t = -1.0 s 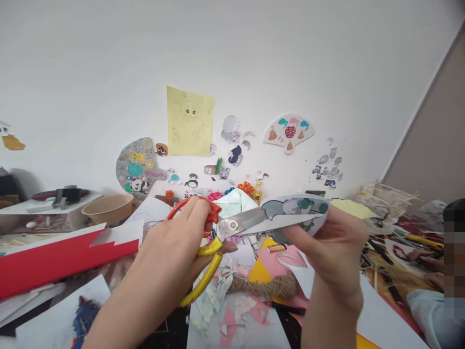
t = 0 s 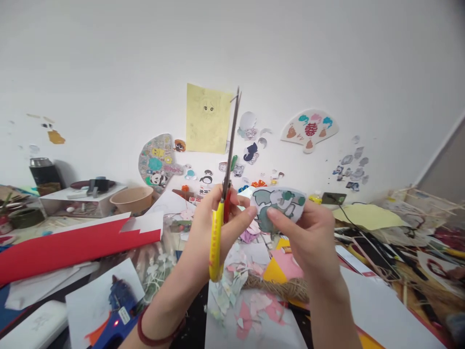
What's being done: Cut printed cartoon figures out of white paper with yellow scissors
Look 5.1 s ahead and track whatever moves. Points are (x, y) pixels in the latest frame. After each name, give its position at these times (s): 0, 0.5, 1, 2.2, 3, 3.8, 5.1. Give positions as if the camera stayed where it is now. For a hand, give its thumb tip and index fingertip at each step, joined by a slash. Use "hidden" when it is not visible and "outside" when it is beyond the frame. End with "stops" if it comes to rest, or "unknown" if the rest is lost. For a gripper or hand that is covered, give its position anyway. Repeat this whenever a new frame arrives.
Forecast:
scissors with yellow and red handles: (226, 184) (225, 186) (255, 200) (262, 207) (263, 205) (259, 203) (214, 180)
green-haired cartoon figure paper cutout: (278, 208) (288, 197) (311, 185) (305, 195) (302, 184) (299, 185) (253, 203)
left hand: (256, 207)/(235, 207) (245, 194)/(231, 200) (261, 215)/(240, 202) (259, 217)/(243, 207) (274, 219)/(252, 211) (257, 218)/(242, 207) (241, 195)/(221, 196)
right hand: (268, 211)/(268, 203) (281, 198)/(278, 201) (296, 189)/(297, 190) (285, 207)/(301, 219) (288, 194)/(288, 192) (290, 196)/(291, 204) (250, 205)/(250, 207)

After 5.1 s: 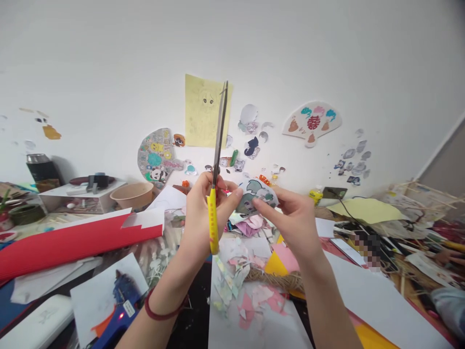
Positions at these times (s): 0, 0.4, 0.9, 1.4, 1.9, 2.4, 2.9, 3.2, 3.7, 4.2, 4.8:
scissors with yellow and red handles: (216, 174) (209, 172) (231, 188) (245, 191) (251, 195) (255, 196) (257, 200) (259, 202) (260, 203) (257, 199) (249, 199)
green-haired cartoon figure paper cutout: (256, 198) (255, 195) (303, 170) (277, 186) (279, 187) (287, 187) (294, 190) (298, 191) (300, 193) (293, 190) (289, 190)
left hand: (244, 190)/(223, 190) (238, 181)/(222, 190) (238, 200)/(221, 189) (247, 205)/(228, 193) (262, 209)/(234, 196) (256, 213)/(234, 200) (256, 214)/(234, 204) (254, 215)/(234, 205) (255, 215)/(234, 208) (255, 214)/(235, 203) (251, 215)/(233, 208)
right hand: (253, 200)/(253, 202) (265, 194)/(266, 212) (316, 177)/(309, 181) (282, 189)/(279, 193) (279, 194)/(279, 196) (283, 196)/(287, 212) (290, 196)/(292, 211) (293, 197)/(294, 210) (294, 199)/(300, 217) (293, 196)/(296, 211) (294, 189)/(298, 213)

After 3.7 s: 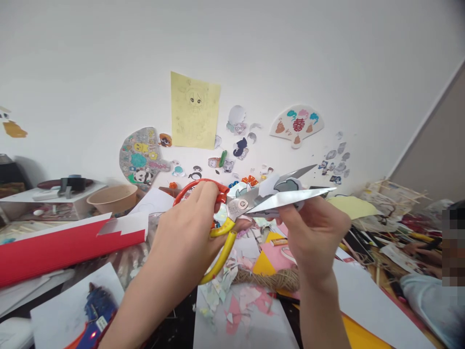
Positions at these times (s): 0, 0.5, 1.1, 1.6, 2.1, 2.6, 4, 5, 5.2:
scissors with yellow and red handles: (243, 205) (241, 201) (233, 200) (202, 180) (207, 181) (207, 181) (247, 201) (243, 201) (243, 201)
green-haired cartoon figure paper cutout: (280, 194) (274, 191) (271, 191) (239, 202) (239, 205) (238, 205) (293, 173) (259, 189) (255, 192)
left hand: (239, 217)/(216, 210) (238, 215)/(218, 205) (235, 217)/(217, 211) (231, 193)/(209, 195) (231, 198)/(211, 198) (232, 197)/(211, 198) (248, 213)/(229, 204) (249, 215)/(223, 208) (245, 214)/(222, 212)
right hand: (275, 199)/(281, 218) (274, 196)/(277, 212) (275, 190)/(279, 213) (242, 203)/(241, 209) (242, 202)/(242, 207) (243, 201)/(242, 207) (307, 180)/(299, 191) (271, 198)/(269, 204) (272, 198)/(267, 205)

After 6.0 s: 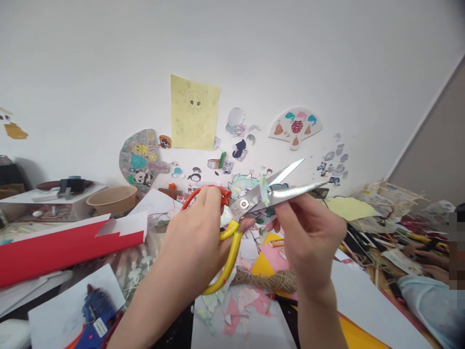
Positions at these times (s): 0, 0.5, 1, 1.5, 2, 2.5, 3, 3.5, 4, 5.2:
scissors with yellow and red handles: (243, 204) (246, 206) (249, 207) (252, 212) (250, 210) (246, 208) (245, 208) (246, 205) (233, 195) (187, 173)
green-haired cartoon figure paper cutout: (256, 194) (256, 191) (259, 186) (265, 181) (260, 186) (257, 183) (259, 180) (260, 179) (257, 178) (228, 190)
left hand: (242, 215)/(222, 216) (241, 218)/(224, 218) (243, 222)/(230, 215) (254, 223)/(231, 225) (247, 222)/(228, 221) (240, 227)/(227, 218) (248, 222)/(226, 220) (251, 221)/(229, 228) (240, 205)/(227, 219) (218, 186)/(203, 190)
right hand: (274, 199)/(269, 208) (278, 200)/(270, 219) (283, 204)/(270, 231) (276, 209)/(264, 235) (280, 203)/(272, 213) (271, 202)/(273, 208) (271, 204)/(275, 217) (265, 198)/(271, 211) (267, 193)/(270, 201) (238, 199)/(243, 199)

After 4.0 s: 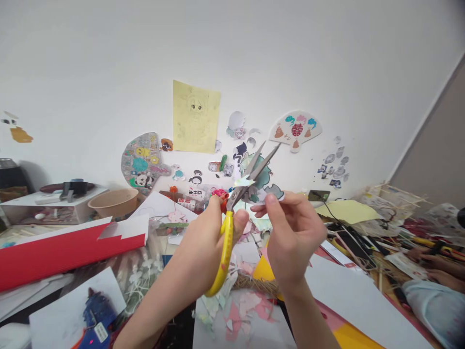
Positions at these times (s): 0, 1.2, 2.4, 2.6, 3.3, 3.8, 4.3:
scissors with yellow and red handles: (235, 198) (190, 176) (203, 179) (202, 177) (204, 179) stops
green-haired cartoon figure paper cutout: (259, 181) (230, 193) (225, 195) stops
left hand: (242, 208)/(229, 222) (221, 189)/(206, 193) (220, 190)/(202, 194) (218, 191)/(203, 193) (217, 193)/(203, 194) stops
right hand: (269, 196)/(272, 204) (240, 202)/(245, 202) (235, 208)/(235, 210) (235, 211)/(234, 210) (237, 211)/(234, 210) stops

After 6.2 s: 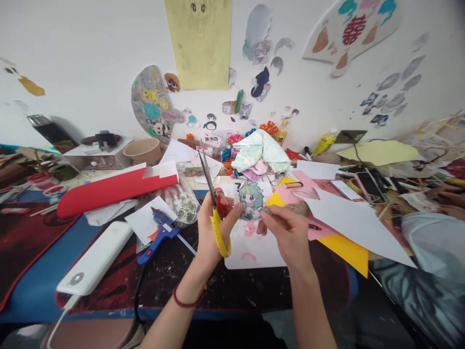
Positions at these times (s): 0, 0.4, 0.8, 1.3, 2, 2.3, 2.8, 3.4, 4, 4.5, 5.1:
scissors with yellow and red handles: (214, 197) (209, 194) (205, 195) (208, 194) (206, 197) (196, 200) (232, 213) (234, 209) (234, 208) stops
green-haired cartoon figure paper cutout: (251, 201) (242, 196) (238, 198) (234, 194) (240, 204) (240, 209) (264, 199) (253, 200) stops
left hand: (244, 203)/(225, 206) (234, 198)/(219, 200) (230, 200)/(217, 201) (226, 200)/(213, 201) (227, 203)/(214, 203) (232, 205)/(214, 208) (230, 223)/(216, 211) (234, 221)/(218, 212) (240, 218)/(219, 214) (238, 215)/(220, 212) (238, 214)/(221, 212)
right hand: (261, 214)/(260, 216) (253, 209)/(250, 213) (249, 209)/(248, 209) (246, 201)/(247, 198) (251, 206)/(251, 209) (250, 208)/(251, 213) (271, 202)/(269, 203) (258, 203)/(256, 208) (257, 202)/(256, 205) stops

